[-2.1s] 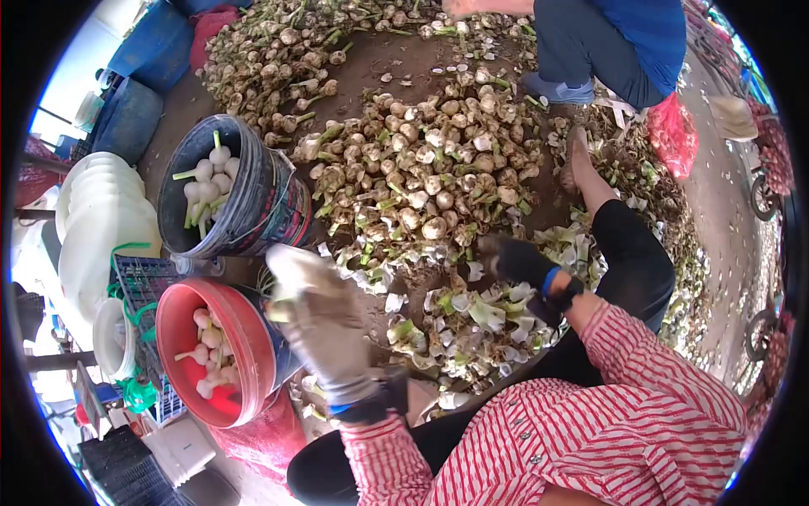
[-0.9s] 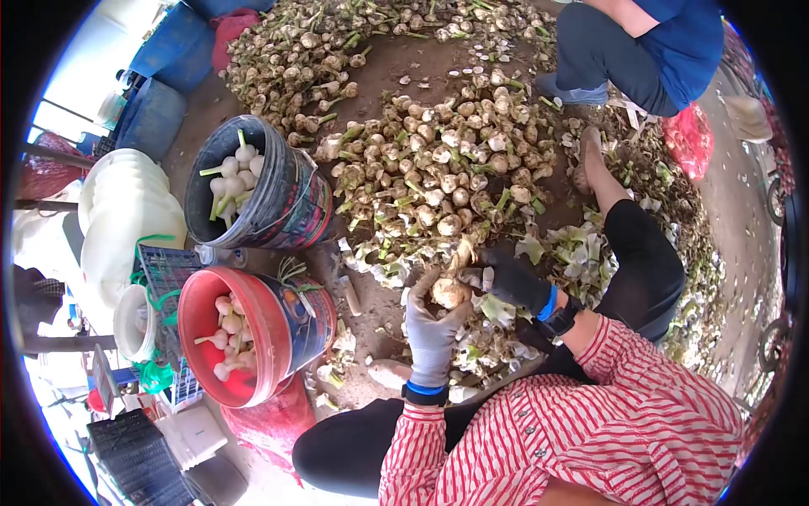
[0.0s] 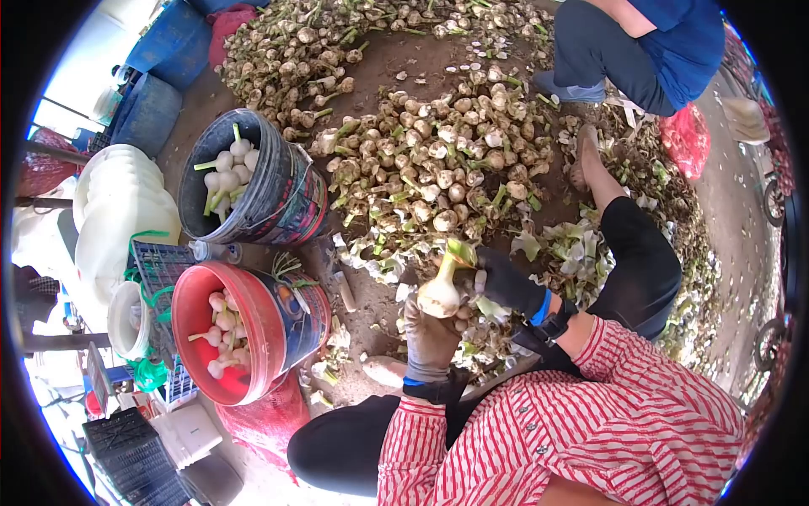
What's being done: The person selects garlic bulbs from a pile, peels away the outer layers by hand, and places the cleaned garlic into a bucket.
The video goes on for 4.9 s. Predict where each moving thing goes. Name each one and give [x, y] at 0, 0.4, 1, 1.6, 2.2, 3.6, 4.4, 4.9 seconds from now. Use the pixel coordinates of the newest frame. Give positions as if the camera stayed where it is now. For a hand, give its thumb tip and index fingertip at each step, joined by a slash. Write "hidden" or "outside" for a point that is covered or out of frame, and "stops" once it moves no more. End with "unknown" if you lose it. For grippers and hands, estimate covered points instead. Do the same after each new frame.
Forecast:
garlic bulb with green stem: [439, 295] [437, 285] [413, 311] [408, 292] [233, 250] [203, 204] stops
garlic bulb with green stem: hidden hidden hidden hidden hidden [446, 295] [436, 295] [436, 277]
left hand: [401, 297]/[444, 280] [435, 291]/[427, 272] [414, 301]/[439, 285] [386, 296]/[405, 286] [281, 279]/[297, 244] [464, 306]/[439, 279] [409, 292]/[436, 271] [434, 289]/[426, 269]
right hand: [466, 284]/[452, 270] [474, 271]/[464, 257] [504, 258]/[493, 266] [503, 304]/[488, 277] [506, 247]/[499, 231] [456, 286]/[454, 280] [465, 277]/[459, 267] [475, 280]/[461, 275]

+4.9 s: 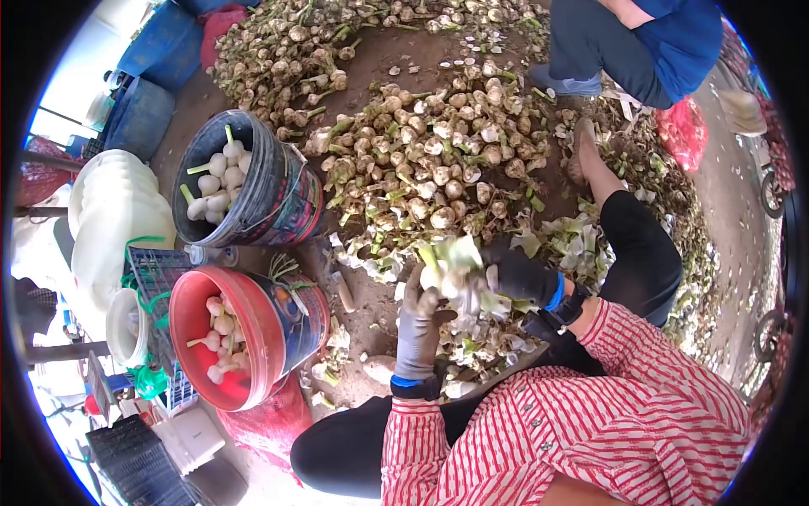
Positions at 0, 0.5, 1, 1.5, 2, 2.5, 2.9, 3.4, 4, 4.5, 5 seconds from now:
garlic bulb with green stem: [436, 276] [405, 302] [272, 245] [224, 158] hidden hidden hidden hidden hidden hidden hidden
garlic bulb with green stem: hidden hidden hidden hidden [443, 282] [439, 287] [443, 292] [431, 291] [428, 287] [404, 307] [400, 294]
left hand: [434, 289]/[425, 268] [436, 298]/[430, 280] [285, 284]/[307, 254] [400, 285]/[415, 272] [455, 285]/[426, 263] [456, 301]/[417, 272] [465, 304]/[427, 280] [403, 301]/[428, 274] [423, 292]/[420, 272] [422, 305]/[422, 290] [373, 300]/[381, 287]
right hand: [476, 279]/[462, 274] [508, 291]/[484, 283] [508, 311]/[496, 302] [494, 198]/[494, 185] [468, 268]/[448, 255] [464, 275]/[451, 269] [451, 277]/[445, 274] [455, 280]/[449, 271] [471, 276]/[461, 272] [481, 298]/[473, 288] [507, 318]/[502, 308]

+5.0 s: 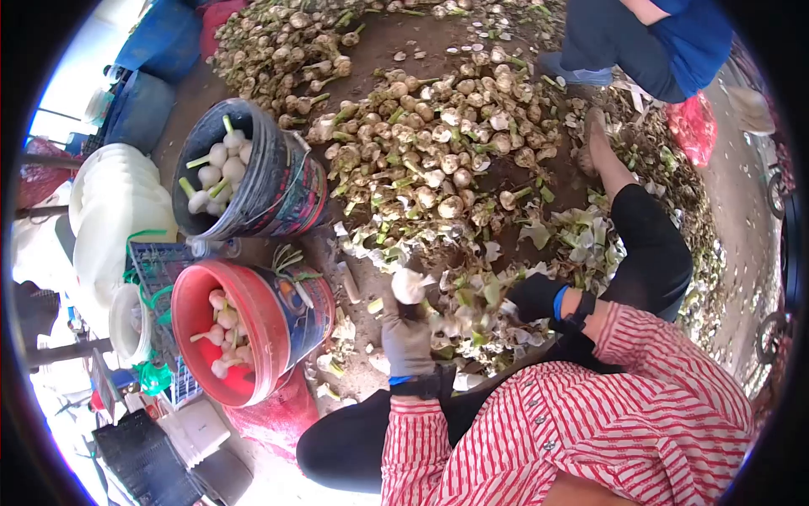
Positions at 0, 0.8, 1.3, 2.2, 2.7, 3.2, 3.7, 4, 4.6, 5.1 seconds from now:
garlic bulb with green stem: [407, 286] [211, 317] stops
garlic bulb with green stem: hidden [461, 280] [458, 289] [446, 284] [445, 290] [452, 304] [452, 297] [445, 296] [432, 290] [433, 287]
left hand: [380, 294]/[388, 281] [454, 274]/[453, 260] [471, 299]/[443, 274] [456, 289]/[434, 267] [453, 302]/[437, 266] [458, 317]/[451, 272] [453, 303]/[453, 275] [454, 303]/[442, 267] [448, 296]/[424, 264] [441, 304]/[428, 269]
right hand: [516, 312]/[510, 301] [476, 274]/[462, 243] [464, 280]/[458, 273] [467, 277]/[456, 267] [482, 263]/[469, 233] [464, 293]/[452, 282] [463, 292]/[451, 283] [464, 259]/[456, 253] [460, 268]/[453, 261] [484, 253]/[464, 231]

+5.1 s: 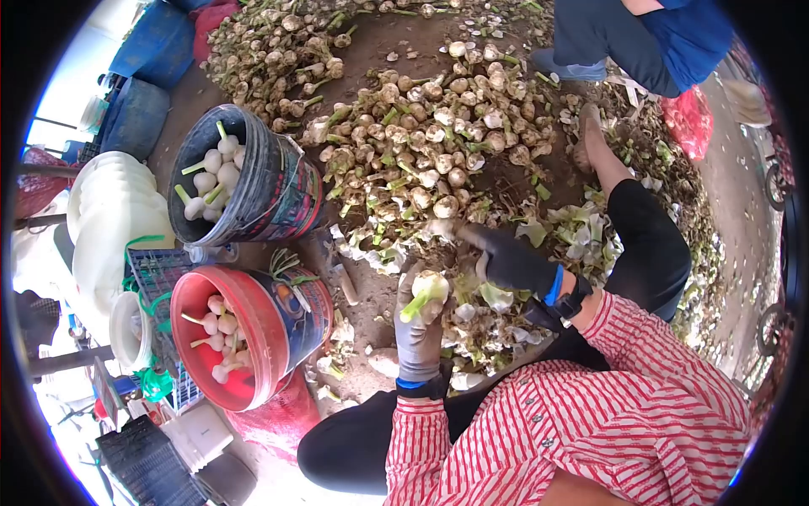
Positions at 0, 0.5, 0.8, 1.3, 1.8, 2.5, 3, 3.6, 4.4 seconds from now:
garlic bulb with green stem: [429, 288] [443, 287] [436, 285] [443, 290] [432, 286] [428, 288] [307, 318] [260, 321] [209, 322]
left hand: [436, 306]/[423, 271] [449, 301]/[437, 269] [446, 290]/[435, 270] [449, 300]/[441, 274] [453, 298]/[420, 260] [419, 308]/[430, 277] [303, 333]/[315, 300] [196, 349]/[204, 322] [460, 301]/[423, 278]
right hand: [479, 253]/[459, 232] [460, 266]/[456, 253] [460, 273]/[452, 253] [455, 271]/[452, 267] [476, 236]/[464, 217] [447, 272]/[436, 255] [482, 274]/[475, 267] [479, 218]/[472, 215] [446, 281]/[444, 274]

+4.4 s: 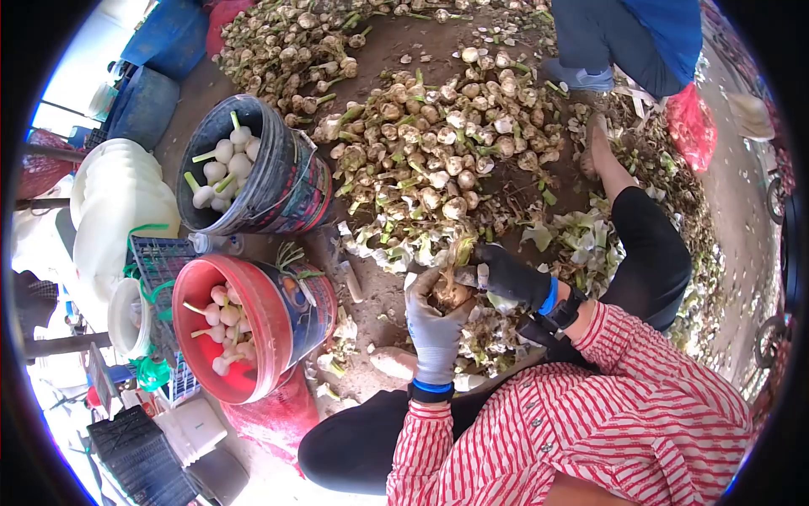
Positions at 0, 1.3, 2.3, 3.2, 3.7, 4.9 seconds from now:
garlic bulb with green stem: [451, 291] [447, 289] [432, 310] hidden hidden hidden
garlic bulb with green stem: hidden hidden hidden [456, 221] [456, 270] [442, 271]
left hand: [470, 298]/[434, 273] [452, 293]/[442, 268] [456, 303]/[451, 285] [390, 275]/[397, 262] [472, 284]/[433, 254] [425, 279]/[421, 262]
right hand: [457, 277]/[455, 270] [486, 259]/[474, 257] [515, 269]/[481, 274] [469, 219]/[461, 208] [468, 262]/[467, 247] [486, 263]/[473, 261]

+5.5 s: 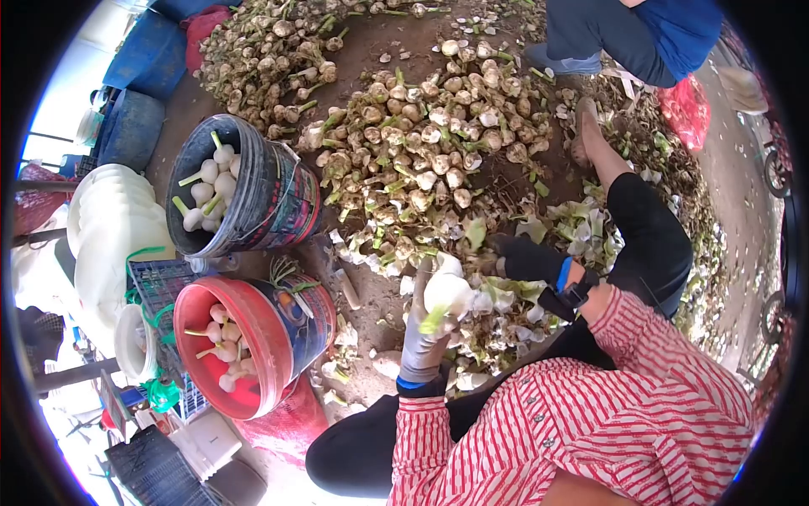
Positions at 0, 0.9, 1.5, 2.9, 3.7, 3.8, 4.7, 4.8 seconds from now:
garlic bulb with green stem: [446, 295] [410, 309] [189, 239] [190, 217] stops
garlic bulb with green stem: hidden hidden hidden [446, 293] [439, 289] [437, 293] [428, 291] [432, 297]
left hand: [452, 326]/[438, 267] [397, 305]/[418, 289] [252, 316]/[265, 278] [459, 306]/[433, 278] [446, 310]/[428, 275] [426, 309]/[427, 279] [436, 304]/[415, 271] [432, 314]/[426, 272]
right hand: [491, 263]/[476, 250] [485, 330]/[465, 314] [472, 298]/[465, 286] [452, 272]/[463, 280] [468, 272]/[462, 275] [467, 270]/[462, 272] [474, 271]/[468, 277] [479, 245]/[467, 241]

